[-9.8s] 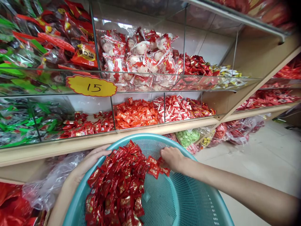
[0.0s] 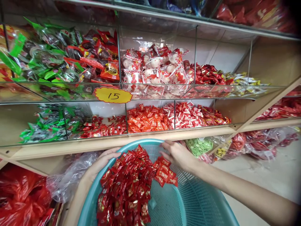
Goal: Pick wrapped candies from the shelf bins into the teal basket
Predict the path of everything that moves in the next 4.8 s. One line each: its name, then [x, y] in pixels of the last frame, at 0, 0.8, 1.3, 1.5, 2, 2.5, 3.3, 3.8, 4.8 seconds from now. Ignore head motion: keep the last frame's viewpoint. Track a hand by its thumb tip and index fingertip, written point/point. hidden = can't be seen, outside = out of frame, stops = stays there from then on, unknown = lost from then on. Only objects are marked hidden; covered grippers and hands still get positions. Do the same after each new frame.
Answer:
teal plastic basket: [158, 191] [158, 192] [158, 193] [158, 193] [158, 195] [158, 195] [158, 188] [157, 199] [158, 193]
orange-red wrapped candy: hidden hidden [147, 124] [147, 123] [163, 147] [156, 162] hidden hidden hidden
orange-red wrapped candy: hidden hidden hidden hidden hidden hidden [149, 122] [161, 127] hidden
right hand: [162, 151]/[161, 150] [145, 128]/[148, 128] [145, 129]/[147, 128] [145, 129]/[147, 129] [167, 148]/[162, 143] [159, 157]/[155, 160] [147, 126]/[146, 124] [163, 132]/[159, 127] [151, 135]/[149, 137]

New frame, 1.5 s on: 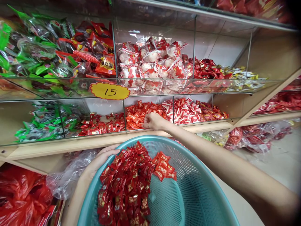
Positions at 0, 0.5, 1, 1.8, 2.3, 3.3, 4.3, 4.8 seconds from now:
teal plastic basket: [158, 188] [157, 190] [157, 190] [157, 183] [156, 194] [158, 188] [156, 191] [157, 193]
orange-red wrapped candy: [145, 121] [161, 144] [155, 158] hidden hidden hidden hidden hidden
orange-red wrapped candy: hidden hidden hidden [147, 120] [159, 123] hidden hidden hidden
orange-red wrapped candy: hidden hidden hidden hidden hidden hidden [165, 147] [174, 168]
right hand: [144, 126]/[145, 126] [166, 144]/[161, 140] [158, 153]/[154, 156] [145, 123]/[144, 121] [161, 129]/[157, 124] [150, 132]/[147, 133] [169, 144]/[169, 143] [179, 167]/[176, 169]

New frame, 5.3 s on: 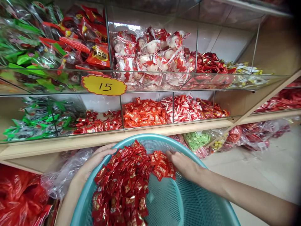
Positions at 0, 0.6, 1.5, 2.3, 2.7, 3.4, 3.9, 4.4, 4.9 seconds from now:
orange-red wrapped candy: hidden [131, 114] [153, 153] hidden hidden hidden hidden hidden hidden
orange-red wrapped candy: hidden hidden hidden hidden [138, 111] [161, 150] [151, 151] hidden hidden

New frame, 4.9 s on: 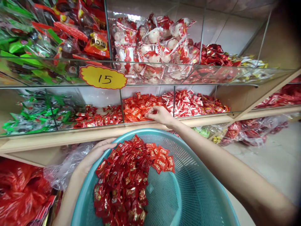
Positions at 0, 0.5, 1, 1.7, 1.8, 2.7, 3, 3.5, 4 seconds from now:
orange-red wrapped candy: [147, 116] [163, 132] [160, 146] [156, 146] [156, 146] hidden hidden hidden hidden
orange-red wrapped candy: hidden hidden hidden hidden hidden [139, 112] [155, 111] [170, 151] [167, 150]
right hand: [145, 116]/[148, 115] [164, 136]/[165, 133] [164, 148]/[164, 148] [164, 146]/[161, 147] [161, 144]/[161, 146] [141, 116]/[137, 115] [154, 119]/[154, 117] [174, 155]/[171, 154] [172, 154]/[170, 153]

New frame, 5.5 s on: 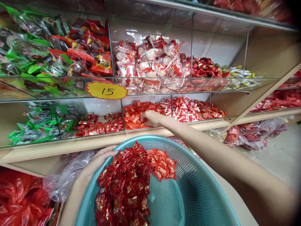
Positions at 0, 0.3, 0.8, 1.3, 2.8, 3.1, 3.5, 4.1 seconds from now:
orange-red wrapped candy: hidden [143, 119] [154, 114] [165, 174] hidden hidden hidden hidden
orange-red wrapped candy: hidden hidden hidden hidden [137, 118] [147, 117] [161, 173] [154, 172]
right hand: [146, 124]/[142, 123] [149, 125]/[143, 124] [158, 121]/[152, 115] [173, 180]/[166, 176] [142, 124]/[136, 121] [147, 123]/[146, 120] [167, 178]/[164, 175] [155, 169]/[157, 167]

